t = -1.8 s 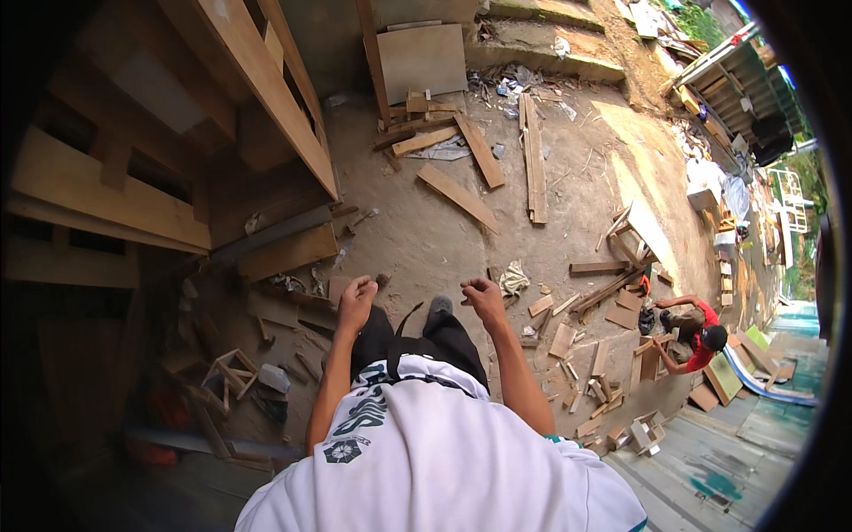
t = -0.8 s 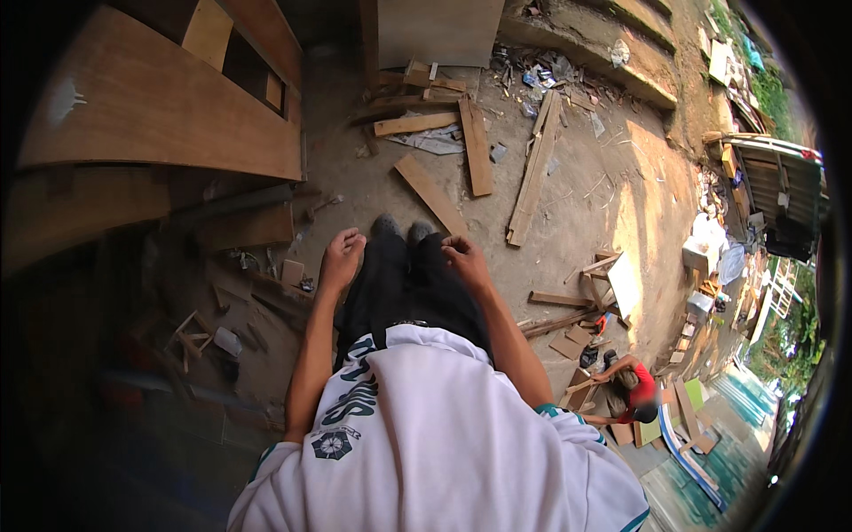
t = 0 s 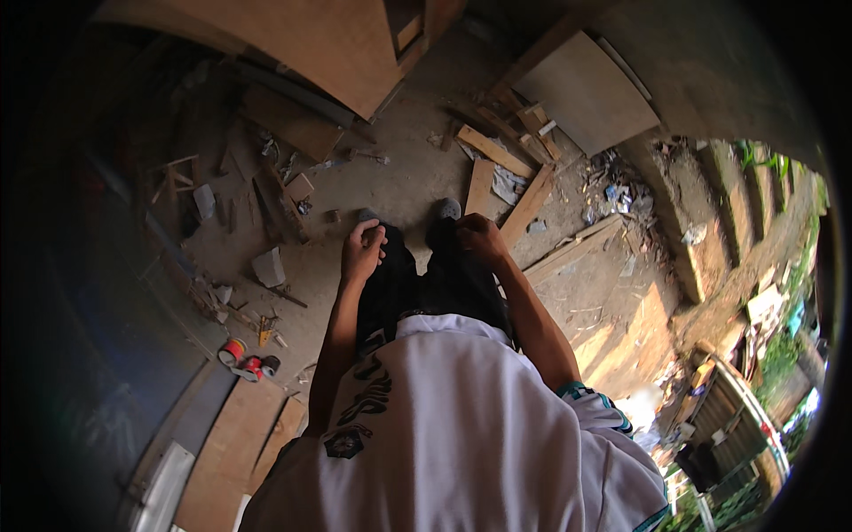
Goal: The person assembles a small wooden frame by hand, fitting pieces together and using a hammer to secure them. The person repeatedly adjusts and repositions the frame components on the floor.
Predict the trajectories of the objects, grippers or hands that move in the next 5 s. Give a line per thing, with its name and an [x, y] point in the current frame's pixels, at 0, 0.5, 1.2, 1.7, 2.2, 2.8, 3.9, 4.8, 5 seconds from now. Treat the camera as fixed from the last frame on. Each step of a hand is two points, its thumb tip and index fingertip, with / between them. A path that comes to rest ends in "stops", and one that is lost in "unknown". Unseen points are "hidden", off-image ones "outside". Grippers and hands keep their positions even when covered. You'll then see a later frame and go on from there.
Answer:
dark wooden slat: [367, 156] [367, 156] [369, 151] [358, 152] [328, 217] [233, 325] [124, 261] [156, 195] [157, 195]
left hand: [382, 227]/[379, 225] [339, 233]/[346, 242] [388, 179]/[393, 183] [374, 182]/[379, 184] [335, 223]/[340, 222] [238, 333]/[251, 316] [126, 270]/[133, 268] [151, 196]/[153, 196] [152, 196]/[153, 195]
right hand: [459, 232]/[458, 226] [386, 188]/[393, 191] [379, 155]/[380, 145] [375, 150]/[378, 159] [357, 212]/[368, 210] [246, 312]/[257, 294] [138, 240]/[143, 238] [173, 188]/[178, 183] [173, 187]/[177, 182]

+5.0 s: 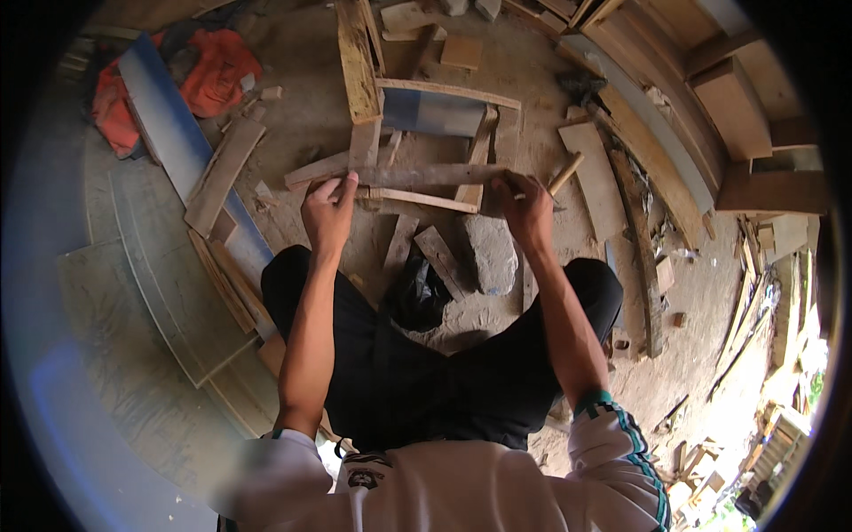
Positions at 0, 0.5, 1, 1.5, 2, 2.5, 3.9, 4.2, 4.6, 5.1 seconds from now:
dark wooden slat: [426, 174] [427, 167] [430, 155] [430, 151] [432, 148] [434, 148] [425, 150] stops
left hand: [353, 173]/[344, 175] [349, 162]/[347, 162] [349, 141]/[347, 139] [350, 138]/[347, 139] [359, 136]/[357, 135] [359, 138]/[362, 136] [353, 136]/[366, 162] [353, 136]/[365, 156] stops
right hand: [497, 179]/[503, 170] [496, 181]/[502, 156] [497, 181]/[506, 154] [498, 165]/[508, 159] [497, 163]/[506, 155] [497, 162]/[499, 157] [490, 162]/[488, 162] [489, 163]/[488, 161] [488, 164]/[490, 160] [488, 161]/[499, 158]

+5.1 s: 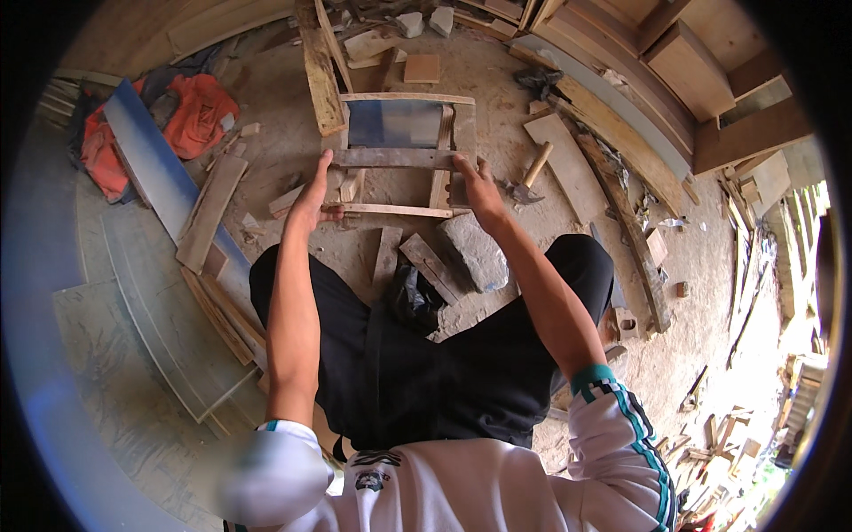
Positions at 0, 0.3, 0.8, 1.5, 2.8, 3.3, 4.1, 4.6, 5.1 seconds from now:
dark wooden slat: [397, 158] [397, 158] [400, 159] [395, 166] [395, 166] [394, 165] [399, 164] [404, 156] [416, 162]
left hand: [329, 151]/[338, 173] [326, 154]/[318, 153] [325, 154]/[325, 149] [323, 157]/[324, 155] [323, 157]/[337, 163] [323, 157]/[336, 161] [329, 156]/[339, 159] [331, 157]/[337, 172] [340, 158]/[336, 154]
right hand: [458, 157]/[470, 158] [456, 161]/[471, 137] [458, 173]/[462, 152] [459, 179]/[461, 157] [448, 185]/[455, 154] [449, 182]/[454, 152] [461, 160]/[468, 157] [468, 143]/[475, 143] [486, 152]/[493, 144]

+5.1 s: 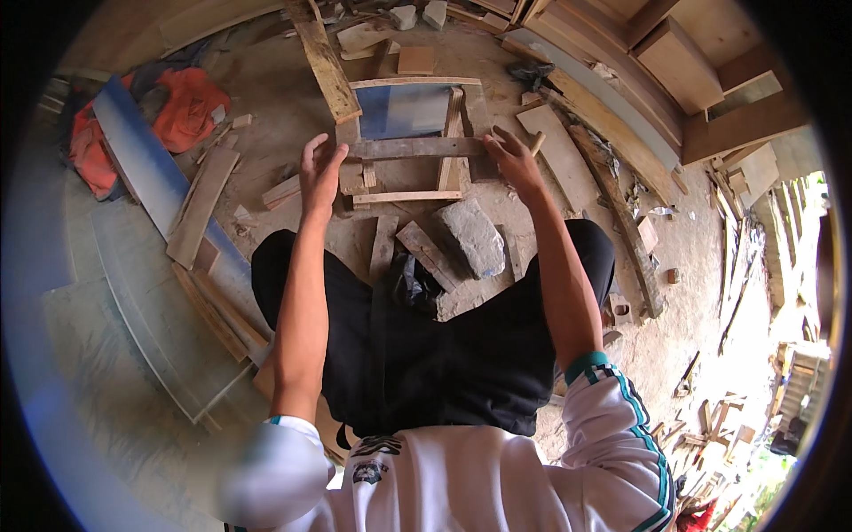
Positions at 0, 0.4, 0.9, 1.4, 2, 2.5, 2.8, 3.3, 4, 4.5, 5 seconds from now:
dark wooden slat: [418, 148] [418, 147] [418, 147] [415, 144] [418, 146] [418, 148] [415, 150] [495, 115] [529, 234] stops
small wooden frame: [409, 134] [409, 134] [409, 134] [409, 134] [409, 134] [409, 134] [409, 134] [408, 133] [414, 134] [415, 127] [357, 128]
left hand: [342, 142]/[337, 139] [342, 146]/[340, 146] [339, 148]/[335, 152] [337, 147]/[334, 149] [346, 159]/[342, 141] [351, 163]/[343, 145] [370, 168]/[345, 143] [360, 167]/[344, 150] [338, 131]/[371, 136] [345, 120]/[384, 131] [399, 95]/[403, 103]
right hand: [488, 138]/[492, 132] [498, 143]/[491, 137] [489, 145]/[484, 144] [485, 142]/[481, 139] [482, 152]/[481, 137] [482, 153]/[481, 138] [479, 155]/[480, 138] [559, 135]/[556, 125] [536, 252]/[535, 255] [469, 146]/[500, 142] [443, 157]/[450, 156]

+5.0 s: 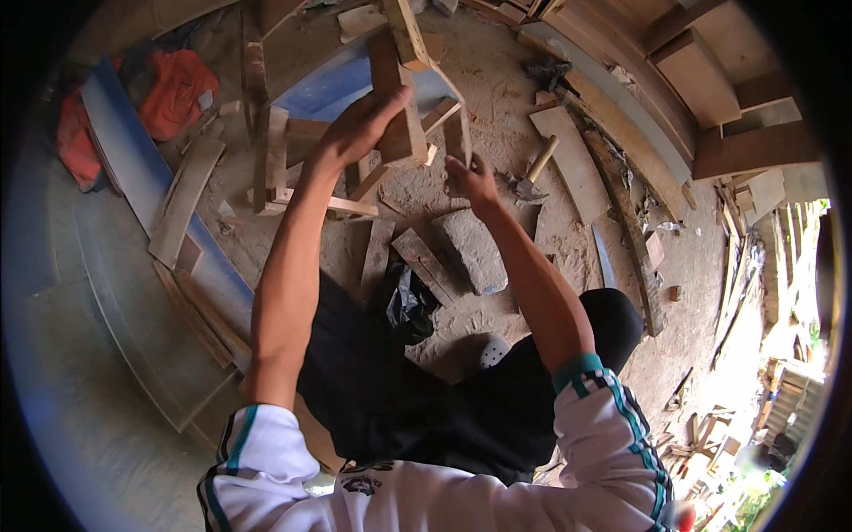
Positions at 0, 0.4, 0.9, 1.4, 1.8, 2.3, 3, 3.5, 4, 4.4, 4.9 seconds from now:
small wooden frame: [353, 122] [358, 125] [378, 107] [393, 104] [392, 103] [396, 103] [393, 100] [385, 97] [396, 102] [404, 108] [407, 105]
hand saw with wooden handle: [606, 266] [606, 266] [606, 266] [606, 266] [606, 266] [611, 295] [624, 299] [671, 252] [574, 248] [566, 259] [551, 260]
left hand: [404, 90]/[407, 98] [455, 117]/[432, 120] [476, 113]/[450, 119] [479, 116]/[454, 123] [483, 117]/[446, 127] [486, 128]/[417, 132] [479, 136]/[447, 138] [471, 128]/[450, 134] [468, 113]/[452, 132] [473, 111]/[447, 130] [467, 110]/[442, 131]
right hand: [449, 160]/[455, 157] [441, 175]/[450, 177] [454, 182]/[465, 171] [603, 312]/[614, 309] [603, 325]/[618, 311] [602, 340]/[611, 334] [632, 332]/[637, 331] [663, 283]/[657, 296] [569, 320]/[558, 335] [550, 345]/[550, 351] [540, 354]/[536, 348]

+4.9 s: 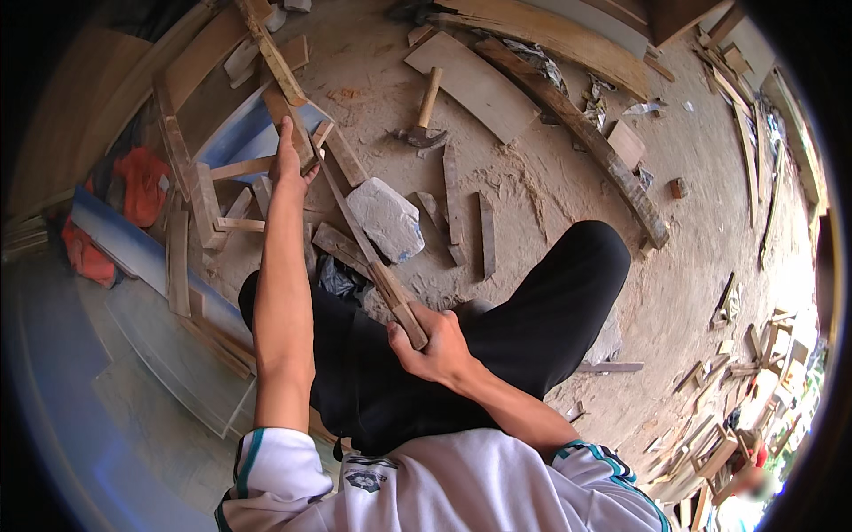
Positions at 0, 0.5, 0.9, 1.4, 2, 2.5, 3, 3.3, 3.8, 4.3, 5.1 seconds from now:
hand saw with wooden handle: [354, 229] [336, 184] [343, 197] [334, 182] [336, 179] [350, 217] [333, 187] [337, 181] [339, 206] [342, 210] [337, 184]
left hand: [287, 115]/[300, 134] [290, 117]/[301, 135] [291, 122]/[301, 138] [291, 123]/[300, 139] [292, 123]/[305, 139] [290, 125]/[300, 147] [294, 128]/[303, 148] [303, 124]/[301, 163] [297, 126]/[300, 143] [292, 129]/[295, 149] [298, 127]/[301, 145]
right hand: [389, 325]/[396, 318] [382, 286]/[389, 288] [392, 292]/[398, 292] [383, 283]/[393, 288] [384, 275]/[393, 282] [392, 306]/[395, 300] [385, 288]/[398, 292] [390, 278]/[397, 283] [388, 287]/[399, 293] [389, 289]/[399, 292] [390, 277]/[400, 281]

